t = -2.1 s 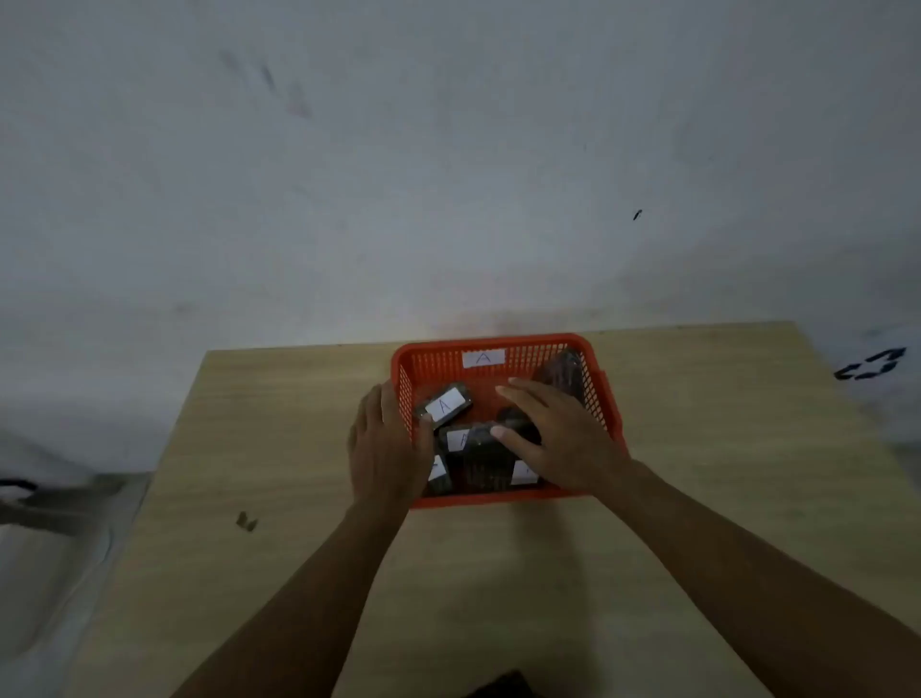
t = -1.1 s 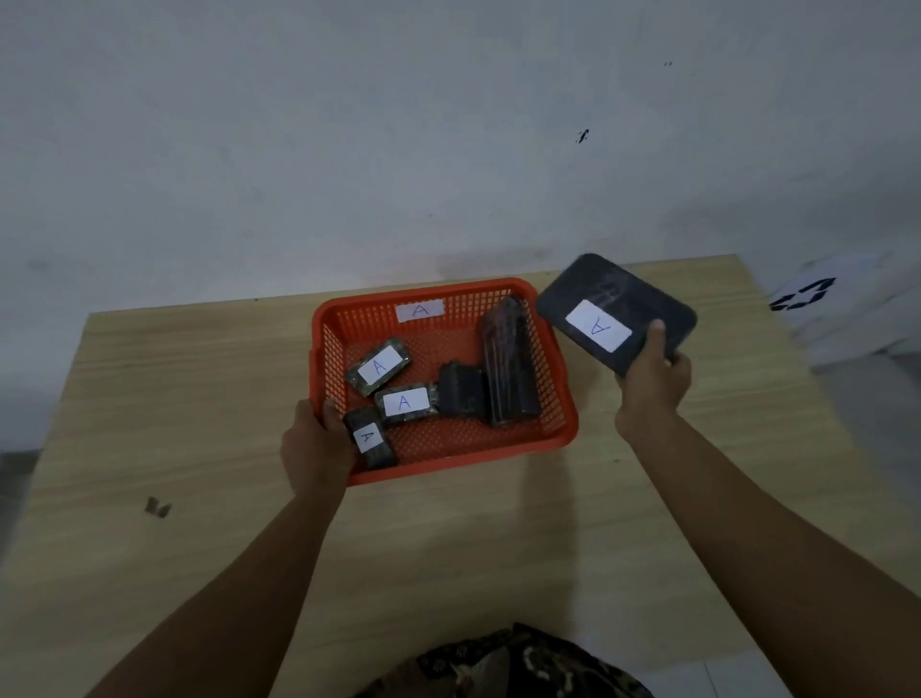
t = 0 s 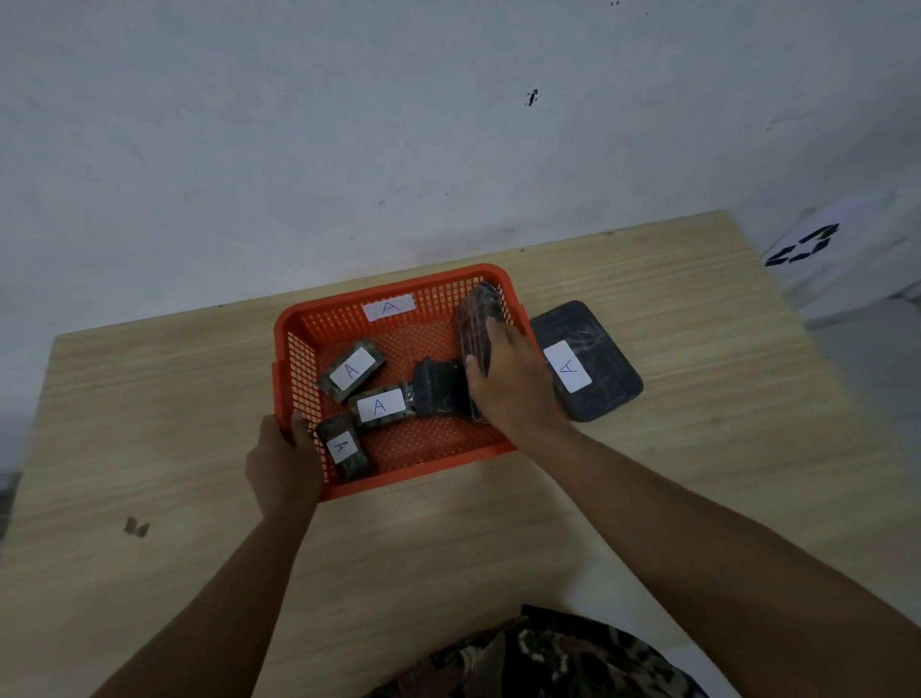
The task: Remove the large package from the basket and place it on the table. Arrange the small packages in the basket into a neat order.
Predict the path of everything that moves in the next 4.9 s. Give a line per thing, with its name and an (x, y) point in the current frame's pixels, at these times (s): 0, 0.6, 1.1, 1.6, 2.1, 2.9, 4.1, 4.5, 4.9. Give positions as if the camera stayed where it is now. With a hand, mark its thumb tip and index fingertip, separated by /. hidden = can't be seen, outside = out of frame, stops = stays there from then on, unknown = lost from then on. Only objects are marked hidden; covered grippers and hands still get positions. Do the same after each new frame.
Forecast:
long black rectangular package labeled A: (482, 343) (487, 318) (477, 356) (521, 260) (535, 275) stops
small black squarish package labeled A: (439, 387) (439, 387) (439, 387) (439, 387) (439, 387) (431, 388) (386, 441) (387, 445) (330, 421)
right hand: (472, 351)/(494, 315) (487, 321)/(501, 306) (476, 341)/(490, 350) (546, 286)/(547, 274) (555, 298)/(548, 286) (410, 419)/(415, 371) (425, 442)/(419, 426) (429, 445)/(446, 416) (369, 377)/(343, 362)

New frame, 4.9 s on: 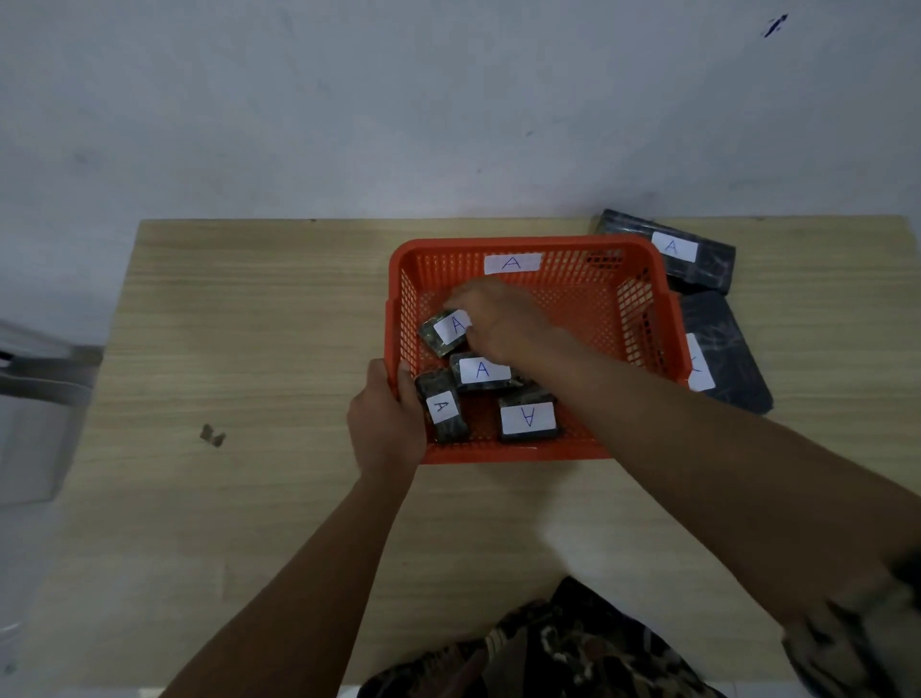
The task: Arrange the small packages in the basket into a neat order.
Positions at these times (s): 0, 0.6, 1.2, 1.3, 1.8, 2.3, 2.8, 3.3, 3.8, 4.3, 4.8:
small dark green package labeled A: (450, 328) (455, 299) stops
small shiny dark package labeled A: (486, 371) (486, 371) (485, 369) (481, 354) (451, 337) stops
small dark package with square A label: (443, 407) (443, 407) (443, 407) (443, 407) (443, 407) (440, 398) (447, 365) stops
small black squarish package labeled A: (528, 414) (528, 414) (528, 414) (528, 414) (528, 414) (528, 414) (528, 414) (528, 414) (528, 421) (535, 417) (496, 391)
right hand: (473, 333)/(447, 311) (455, 315)/(458, 289) (497, 389)/(479, 353) (494, 372)/(475, 336) (463, 353)/(454, 309) (428, 411)/(454, 386) (458, 385)/(438, 345) (481, 353)/(473, 338) (525, 421)/(492, 371) (523, 408)/(500, 373) (501, 369)/(488, 333)

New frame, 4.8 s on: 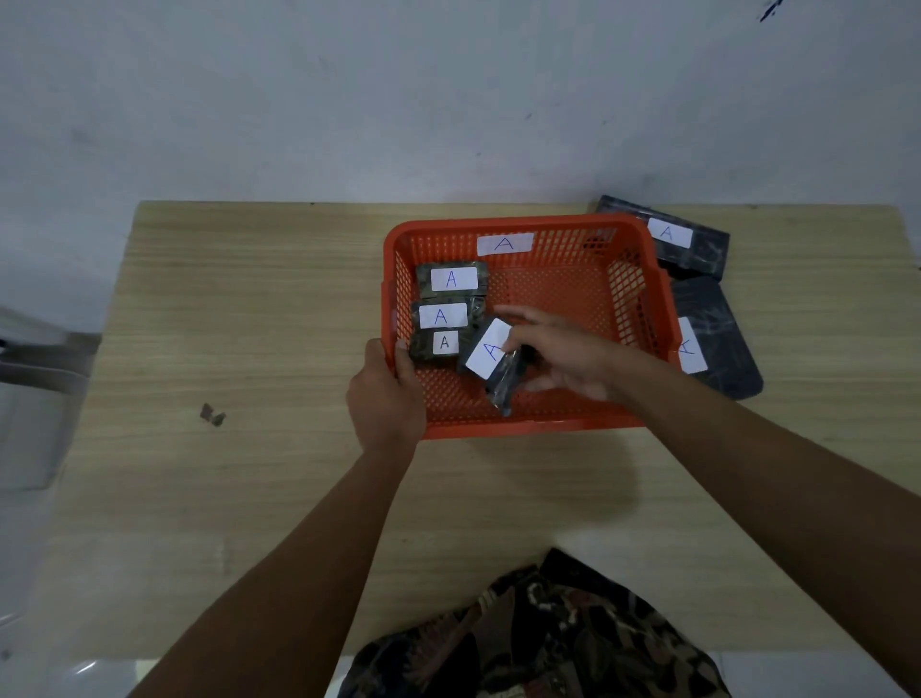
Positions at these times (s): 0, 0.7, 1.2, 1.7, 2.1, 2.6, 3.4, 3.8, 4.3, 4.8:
small shiny dark package labeled A: (448, 314) (448, 314) (448, 314) (448, 314) (448, 314) (448, 314) (448, 314) (448, 314) (448, 326) (451, 360)
small dark package with square A label: (443, 344) (443, 344) (443, 344) (443, 344) (443, 344) (443, 344) (444, 344) (447, 390) (453, 407) (453, 407)
small black squarish package labeled A: (498, 361) (459, 396) (455, 395) (474, 390) (500, 386) (478, 391) (520, 364) stops
right hand: (501, 348)/(487, 314) (479, 396)/(487, 366) (466, 397)/(482, 372) (489, 391)/(480, 366) (515, 380)/(497, 368) (477, 380)/(469, 361) (452, 360)/(456, 313) (459, 417)/(447, 373) (466, 344)/(462, 309) (475, 378)/(459, 345)

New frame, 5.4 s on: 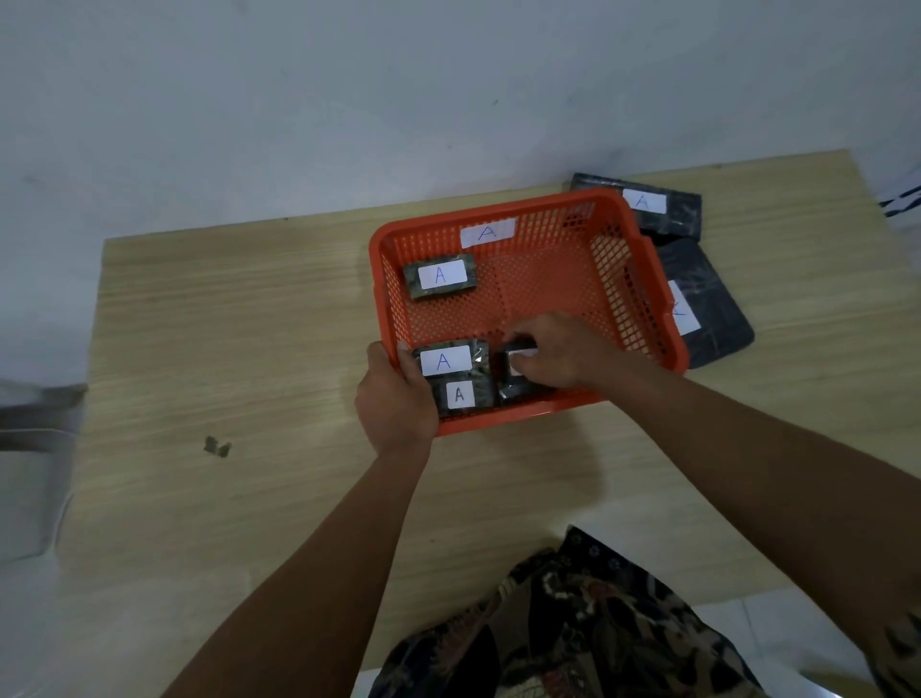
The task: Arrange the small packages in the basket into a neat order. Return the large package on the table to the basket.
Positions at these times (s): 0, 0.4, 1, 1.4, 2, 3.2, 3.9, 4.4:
large black rounded package labeled A: (701, 302) (701, 302) (701, 302) (678, 310) (697, 283) (556, 299) (555, 299) (569, 268)
small black squarish package labeled A: (525, 368) (533, 385) (543, 387) stops
left hand: (397, 344)/(397, 364) (403, 346)/(398, 364) (582, 302)/(558, 273) (598, 216)/(574, 182) (586, 213)/(553, 223) (517, 217)/(479, 239) stops
right hand: (511, 358)/(500, 347) (519, 379)/(505, 353) (666, 287)/(658, 278) (695, 273)/(703, 259) (700, 239)/(741, 198) (552, 263)/(571, 240) (566, 266)/(601, 243) (593, 257)/(638, 266)

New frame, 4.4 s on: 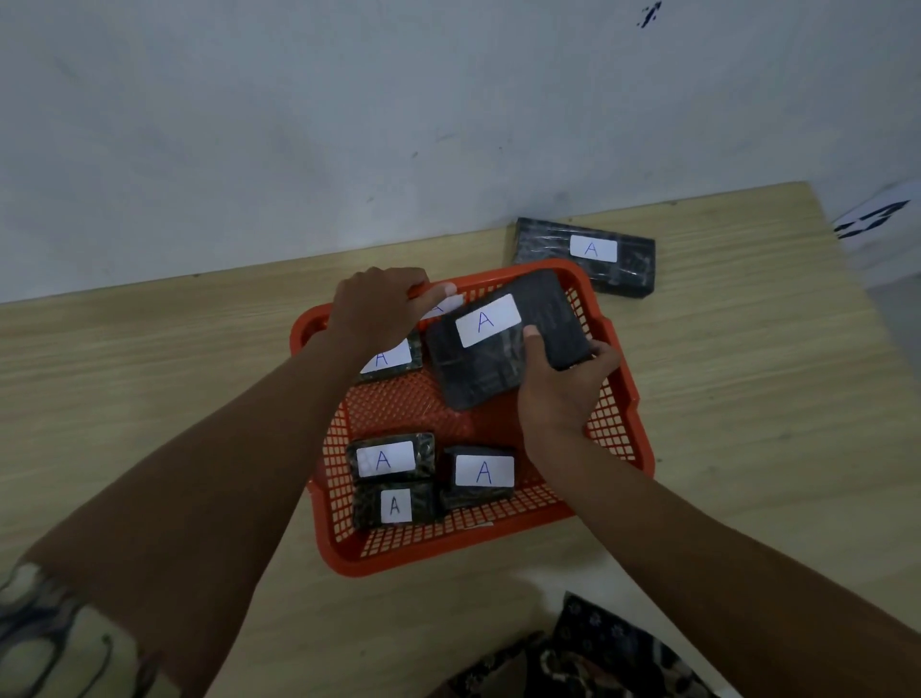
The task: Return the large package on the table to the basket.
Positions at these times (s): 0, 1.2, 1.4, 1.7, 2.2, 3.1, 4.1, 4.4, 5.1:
long black rectangular package labeled A: (586, 256) (586, 256) (586, 256) (586, 256) (586, 256) (586, 256) (583, 256) (583, 275) (555, 405)
small black squarish package labeled A: (481, 475) (481, 475) (485, 480) (494, 478) (397, 405) (388, 421) stops
left hand: (449, 284)/(409, 306) (449, 290)/(418, 301) (432, 293)/(406, 278) (354, 304)/(306, 277) (312, 327)/(328, 370) (309, 331)/(326, 368) (501, 280)/(464, 303) (504, 281)/(465, 303) (444, 296)/(422, 315)
right hand: (532, 329)/(582, 336) (480, 442)/(471, 411) (485, 498)/(471, 450) (500, 501)/(488, 458) (400, 434)/(394, 389) (388, 432)/(369, 383) (589, 265)/(606, 223) (580, 293)/(608, 253) (571, 400)/(560, 355)

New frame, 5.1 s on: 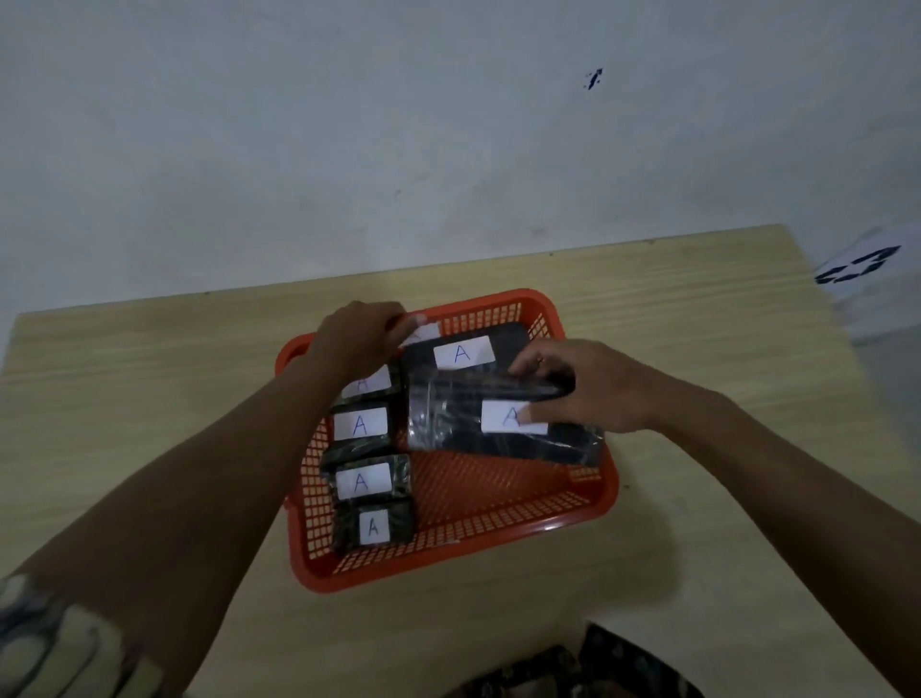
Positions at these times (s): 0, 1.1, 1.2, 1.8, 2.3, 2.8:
long black rectangular package labeled A: (504, 419) (488, 481) (490, 478) (488, 455) stops
right hand: (518, 415)/(510, 373) (499, 499)/(465, 437) (500, 487)/(466, 427) (496, 484)/(469, 407) (504, 480)/(479, 433) (492, 476)/(487, 397)

